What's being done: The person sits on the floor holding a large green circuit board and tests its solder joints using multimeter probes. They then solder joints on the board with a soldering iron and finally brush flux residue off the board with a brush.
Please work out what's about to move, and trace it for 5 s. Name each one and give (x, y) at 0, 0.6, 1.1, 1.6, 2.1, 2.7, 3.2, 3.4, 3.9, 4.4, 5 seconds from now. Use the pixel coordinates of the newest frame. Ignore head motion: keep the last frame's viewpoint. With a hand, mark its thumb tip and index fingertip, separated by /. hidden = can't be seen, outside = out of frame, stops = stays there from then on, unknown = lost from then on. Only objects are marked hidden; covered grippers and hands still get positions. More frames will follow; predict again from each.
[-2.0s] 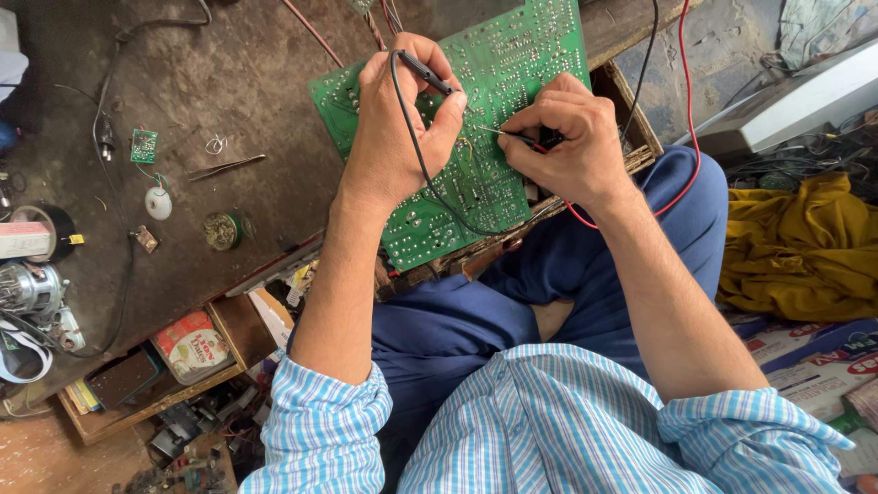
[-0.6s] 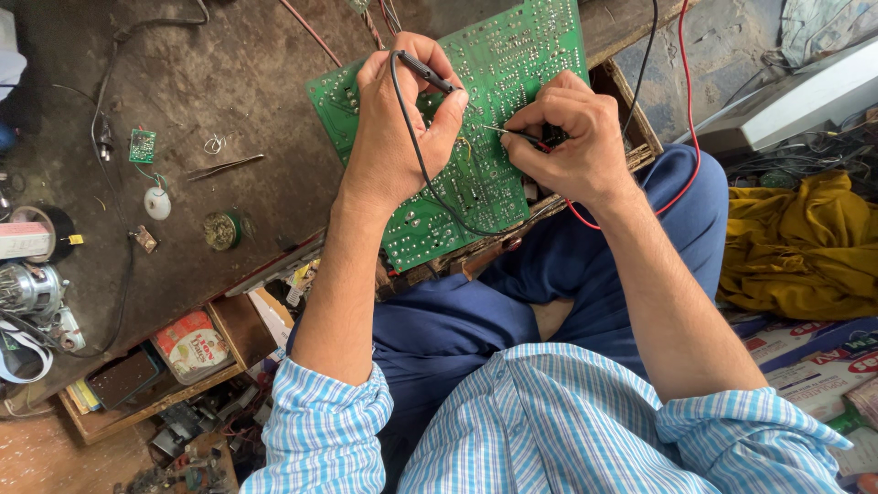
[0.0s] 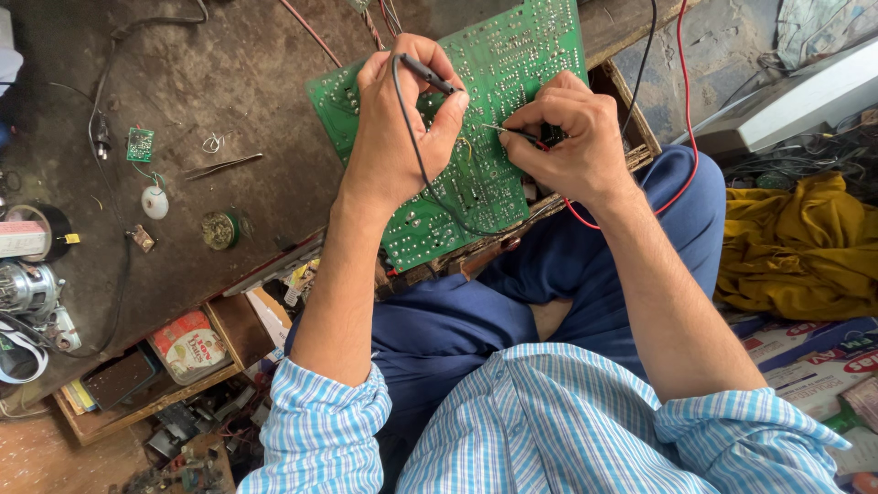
multimeter probe with black lead: (429, 75) (408, 81) (405, 72) (410, 63) (409, 67) (404, 65) (344, 222) (360, 218) (348, 178) (343, 174) (341, 174)
multimeter probe with red lead: (527, 136) (528, 124) (515, 162) (504, 160) (503, 157) (491, 156) (499, 136) (511, 132) (517, 141) (508, 145) (508, 146)
left hand: (463, 98)/(449, 84) (441, 91)/(428, 59) (439, 85)/(424, 58) (441, 81)/(428, 59) (439, 83)/(426, 61) (439, 82)/(423, 61) (374, 205)/(358, 195) (390, 208)/(377, 201) (384, 171)/(377, 161) (381, 169)/(373, 159) (376, 171)/(374, 161)
right hand: (512, 138)/(513, 126) (507, 123)/(515, 110) (495, 159)/(495, 146) (482, 161)/(479, 147) (482, 149)/(477, 134) (483, 153)/(466, 142) (481, 135)/(483, 124) (495, 137)/(500, 123) (497, 141)/(493, 125) (490, 144)/(479, 131) (492, 142)/(484, 129)

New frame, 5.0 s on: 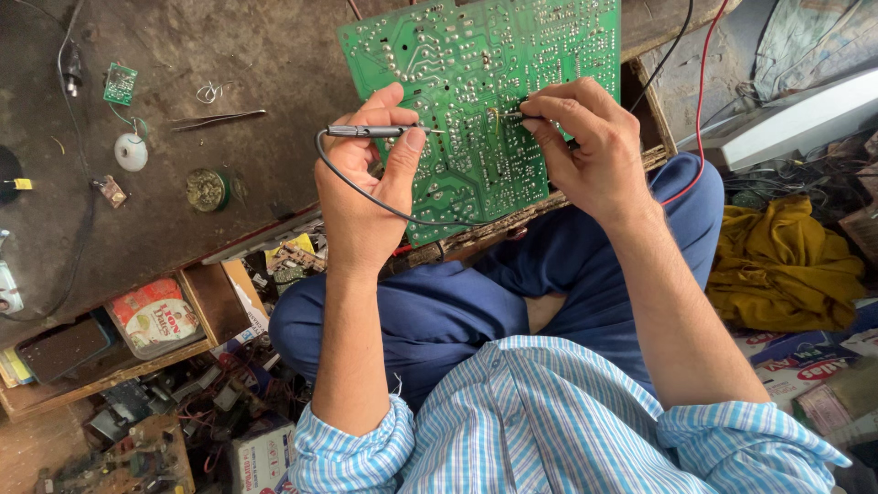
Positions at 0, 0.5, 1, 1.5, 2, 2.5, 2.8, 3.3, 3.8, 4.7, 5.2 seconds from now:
large green circuit board: (484, 100) (483, 100) (485, 100) (487, 108) (486, 108) (487, 110) (488, 108) (488, 108) (496, 108) (534, 110) (550, 115)
multimeter probe with black lead: (376, 130) (377, 130) (376, 130) (381, 136) (379, 135) (382, 137) (382, 135) (382, 133) (384, 131) (432, 149) (464, 163)
multimeter probe with red lead: (549, 123) (541, 124) (563, 133) (534, 162) (530, 160) (529, 160) (528, 159) (528, 160) (558, 169) (607, 151) (620, 156)
left hand: (417, 131)/(411, 122) (420, 129)/(411, 119) (418, 131)/(410, 122) (426, 138)/(415, 128) (423, 136)/(415, 127) (425, 139)/(417, 129) (425, 136)/(415, 124) (424, 136)/(416, 123) (431, 133)/(422, 124) (491, 159)/(473, 135) (521, 172)/(502, 143)
right hand: (532, 118)/(527, 102) (526, 121)/(519, 104) (536, 121)/(544, 108) (516, 147)/(527, 147) (506, 145)/(513, 137) (509, 146)/(513, 141) (510, 145)/(514, 140) (511, 145)/(513, 138) (539, 157)/(553, 148) (589, 145)/(604, 127) (600, 148)/(619, 131)

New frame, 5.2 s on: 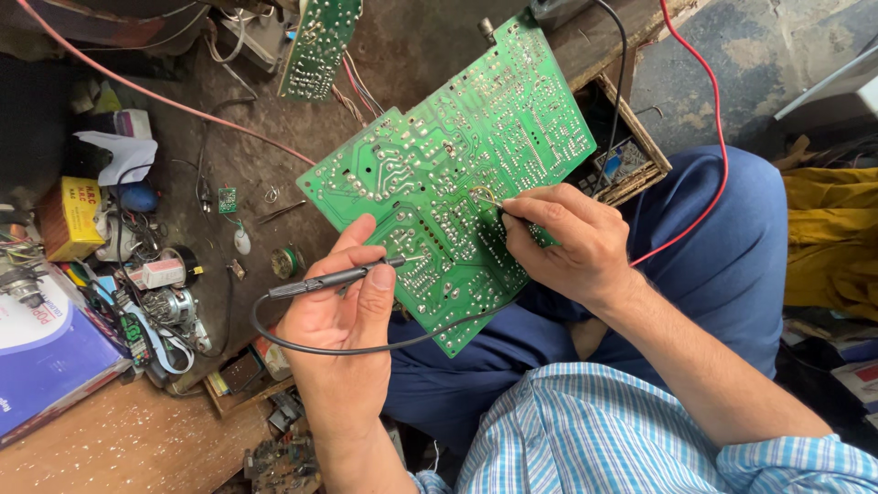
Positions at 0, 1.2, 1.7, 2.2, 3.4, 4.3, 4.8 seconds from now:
multimeter probe with red lead: (524, 220) (514, 233) (517, 234) (518, 229) (519, 232) (525, 227) (601, 175)
right hand: (509, 212)/(511, 201) (492, 222)/(497, 219) (492, 224)/(497, 221) (496, 223)/(500, 214) (495, 228)/(499, 219) (504, 227)/(505, 214) (589, 171)/(596, 155)

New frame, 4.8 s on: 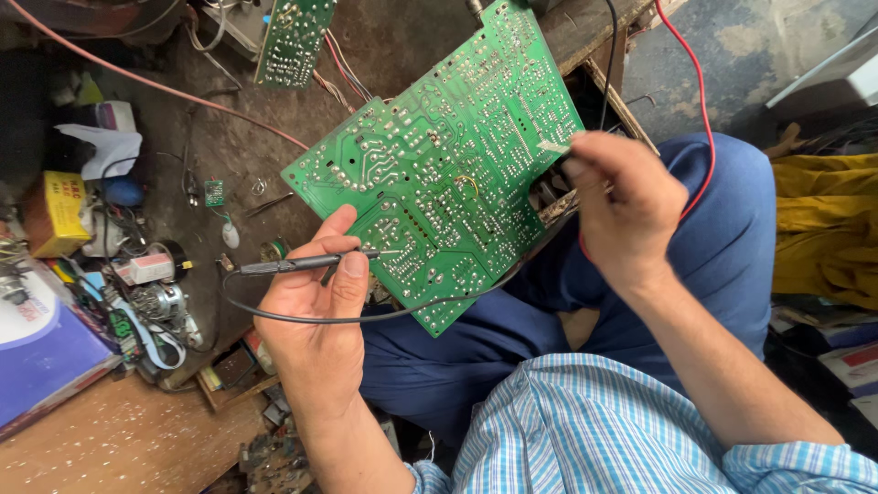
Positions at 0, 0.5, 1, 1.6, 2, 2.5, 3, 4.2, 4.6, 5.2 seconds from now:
large green circuit board: (446, 167) (428, 170) (432, 167) (434, 161) stops
multimeter probe with black lead: (305, 263) (301, 263) (295, 254) (289, 247) (288, 248) (288, 250) (292, 253) (282, 255) stops
multimeter probe with red lead: (587, 162) (586, 140) (517, 205) (494, 227) (484, 231) (507, 207) stops
left hand: (358, 260)/(350, 242) (354, 261)/(346, 239) (346, 251)/(340, 233) (339, 244)/(333, 228) (336, 246)/(330, 229) (340, 246)/(333, 230) (344, 251)/(338, 234) (339, 252)/(329, 235) stops
right hand: (575, 158)/(581, 141) (574, 142)/(581, 128) (499, 204)/(503, 188) (470, 224)/(475, 213) (457, 225)/(464, 215) (487, 202)/(492, 188) (482, 203)/(488, 191) (476, 201)/(483, 191) (479, 202)/(487, 190) (479, 204)/(491, 198)

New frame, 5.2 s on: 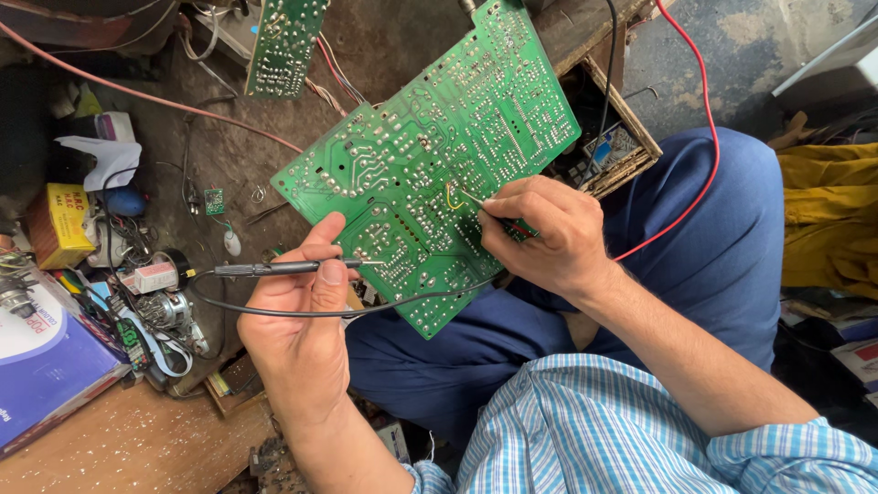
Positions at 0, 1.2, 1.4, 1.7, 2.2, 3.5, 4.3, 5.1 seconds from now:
large green circuit board: (436, 169) (427, 179) (431, 182) (443, 176) (456, 163) (458, 157) (471, 164) (453, 158)
multimeter probe with black lead: (283, 268) (276, 262) (278, 263) (282, 264) (293, 258) (306, 258) (302, 265) (294, 249)
multimeter probe with red lead: (508, 218) (577, 140) (559, 127) (518, 186) (521, 196) (520, 194) (531, 193) (518, 195)
left hand: (339, 267)/(331, 251) (331, 258)/(323, 243) (333, 260)/(326, 247) (338, 258)/(332, 250) (350, 250)/(340, 235) (361, 248)/(350, 235) (365, 256)/(350, 237) (351, 243)/(337, 229)
right hand: (482, 211)/(494, 206) (564, 131)/(572, 120) (529, 130)/(541, 122) (492, 188)/(502, 169) (499, 193)/(504, 183) (500, 194)/(511, 188) (511, 191)/(522, 186) (497, 195)/(508, 189)

